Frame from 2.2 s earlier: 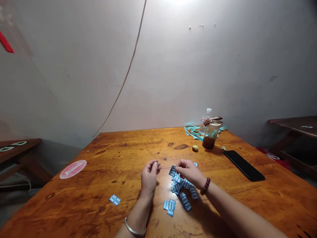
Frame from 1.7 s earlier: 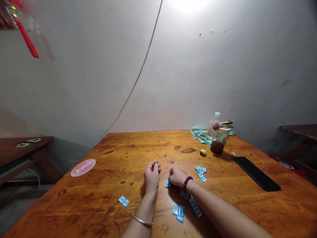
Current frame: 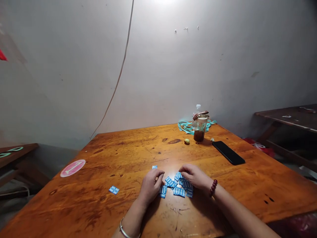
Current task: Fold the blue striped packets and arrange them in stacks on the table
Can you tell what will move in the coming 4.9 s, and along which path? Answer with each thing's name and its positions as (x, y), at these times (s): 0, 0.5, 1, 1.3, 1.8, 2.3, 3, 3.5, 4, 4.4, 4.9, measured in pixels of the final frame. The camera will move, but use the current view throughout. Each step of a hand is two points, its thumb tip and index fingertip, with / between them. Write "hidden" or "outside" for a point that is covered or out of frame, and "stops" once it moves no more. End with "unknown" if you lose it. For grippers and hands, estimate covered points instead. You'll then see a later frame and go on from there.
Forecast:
small stack of blue striped packets: (170, 182) (171, 179) (164, 166) (164, 166) (165, 169) (166, 168) (166, 169) (171, 170) stops
left hand: (163, 174)/(166, 174) (160, 175)/(163, 173) (166, 164)/(167, 166) (166, 166)/(164, 168) (168, 169)/(167, 169) (164, 167)/(165, 170) (165, 168)/(166, 170) (170, 171)/(173, 172) (168, 170)/(171, 173) (169, 171)/(171, 175) (169, 171)/(172, 170)
right hand: (183, 172)/(180, 173) (174, 176)/(174, 181) (171, 166)/(166, 166) (174, 163)/(171, 162) (168, 167)/(169, 169) (169, 165)/(170, 166) (170, 164)/(172, 167) (171, 164)/(171, 170) (171, 167)/(169, 166) (176, 163)/(176, 164) (174, 167)/(175, 168)

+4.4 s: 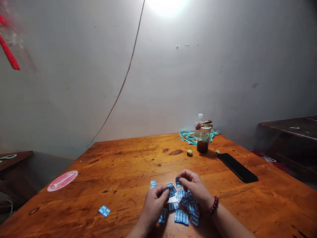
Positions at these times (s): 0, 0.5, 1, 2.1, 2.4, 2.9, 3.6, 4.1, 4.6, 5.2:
small stack of blue striped packets: (170, 190) (172, 189) (171, 191) (163, 185) (170, 188) (173, 189) (170, 187) (167, 186) (170, 187) (171, 190)
left hand: (170, 189)/(173, 195) (171, 189)/(173, 188) (171, 189)/(173, 191) (165, 184)/(165, 186) (170, 188)/(171, 189) (172, 190)/(175, 188) (169, 187)/(166, 190) (167, 185)/(166, 188) (165, 184)/(168, 185) (171, 191)/(174, 194)
right hand: (179, 179)/(178, 180) (176, 185)/(178, 185) (175, 186)/(177, 187) (177, 179)/(179, 181) (173, 185)/(175, 188) (174, 185)/(174, 184) (173, 185)/(176, 186) (172, 186)/(172, 186) (173, 185)/(174, 187) (174, 188)/(173, 191)

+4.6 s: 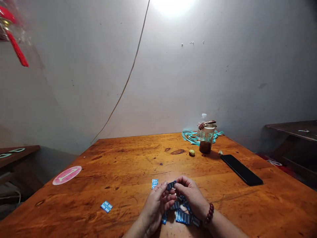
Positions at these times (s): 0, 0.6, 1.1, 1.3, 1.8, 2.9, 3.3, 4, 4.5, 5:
small stack of blue striped packets: (171, 186) (172, 189) (164, 183) (165, 183) (172, 187) (173, 189) (172, 188) (170, 188) (171, 188) (172, 186)
left hand: (167, 182)/(169, 184) (173, 190)/(176, 193) (165, 182)/(165, 182) (164, 181)/(165, 183) (171, 186)/(172, 188) (170, 186)/(172, 190) (170, 185)/(171, 188) (171, 187)/(172, 189) (170, 185)/(173, 183) (170, 186)/(170, 184)
right hand: (175, 184)/(176, 186) (175, 187)/(174, 190) (178, 205)/(174, 203) (178, 200)/(178, 200) (172, 187)/(177, 189) (175, 185)/(174, 186) (175, 186)/(175, 186) (174, 187)/(175, 188) (174, 184)/(177, 186) (175, 183)/(178, 186)

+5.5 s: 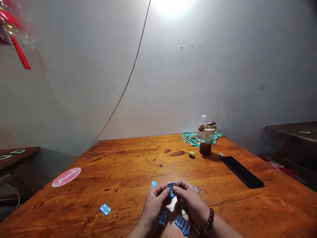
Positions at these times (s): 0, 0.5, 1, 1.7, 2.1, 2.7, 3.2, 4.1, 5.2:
small stack of blue striped packets: (171, 190) (172, 192) (173, 192) (172, 192) (171, 191) (172, 191) (173, 192) (176, 185) (173, 184)
left hand: (171, 189)/(173, 189) (172, 191)/(173, 191) (171, 190)/(175, 188) (171, 188)/(172, 192) (170, 188)/(172, 191) (170, 187)/(173, 191) (170, 190)/(174, 192) (162, 181)/(161, 179) (159, 181)/(158, 178)
right hand: (173, 187)/(177, 190) (173, 190)/(174, 190) (172, 192)/(172, 187) (173, 191)/(172, 186) (173, 194)/(170, 186) (174, 187)/(176, 190) (175, 186)/(177, 189) (178, 183)/(180, 185) (177, 180)/(174, 175)

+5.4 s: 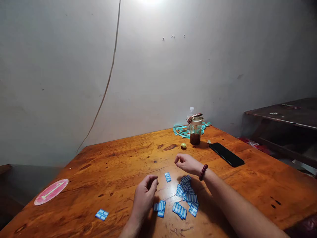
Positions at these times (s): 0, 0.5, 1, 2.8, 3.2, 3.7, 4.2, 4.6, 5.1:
small stack of blue striped packets: hidden hidden hidden (161, 186) (162, 184) (163, 185) (163, 187) (170, 191) (167, 189)
loose pile of blue striped packets: (187, 196) (188, 206) (188, 213) stops
left hand: (159, 181)/(160, 180) (169, 195)/(172, 198) (170, 192)/(173, 195) (163, 181)/(161, 180) (164, 182)/(162, 183) (164, 182)/(165, 182) (164, 182)/(164, 182) (168, 184)/(170, 186) (167, 185)/(168, 187)
right hand: (178, 166)/(176, 165) (188, 193)/(185, 190) (185, 204)/(181, 195) (174, 205)/(172, 206) (177, 203)/(168, 196) (176, 199)/(173, 199) (177, 207)/(175, 204) (172, 184)/(172, 186) (174, 175)/(171, 177)

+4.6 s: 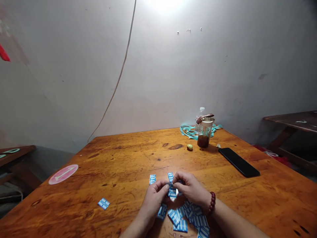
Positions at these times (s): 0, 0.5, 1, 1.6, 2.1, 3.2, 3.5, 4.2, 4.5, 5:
small stack of blue striped packets: (172, 191) (169, 188) (170, 189) (169, 187) (170, 189) (163, 182) (161, 180) (169, 187) (169, 188) (164, 182)
left hand: (170, 184)/(171, 186) (169, 184)/(169, 187) (170, 184)/(172, 185) (168, 182)/(169, 184) (170, 185)/(171, 186) (164, 180)/(166, 179) (162, 178)/(163, 178) (170, 184)/(171, 186) (168, 183)/(171, 186) (164, 180)/(165, 179)
right hand: (174, 184)/(174, 186) (177, 175)/(174, 176) (172, 187)/(168, 175) (173, 183)/(174, 185) (170, 187)/(174, 187) (174, 187)/(173, 187) (176, 222)/(169, 210) (172, 184)/(173, 185) (172, 182)/(174, 185) (172, 185)/(172, 187)

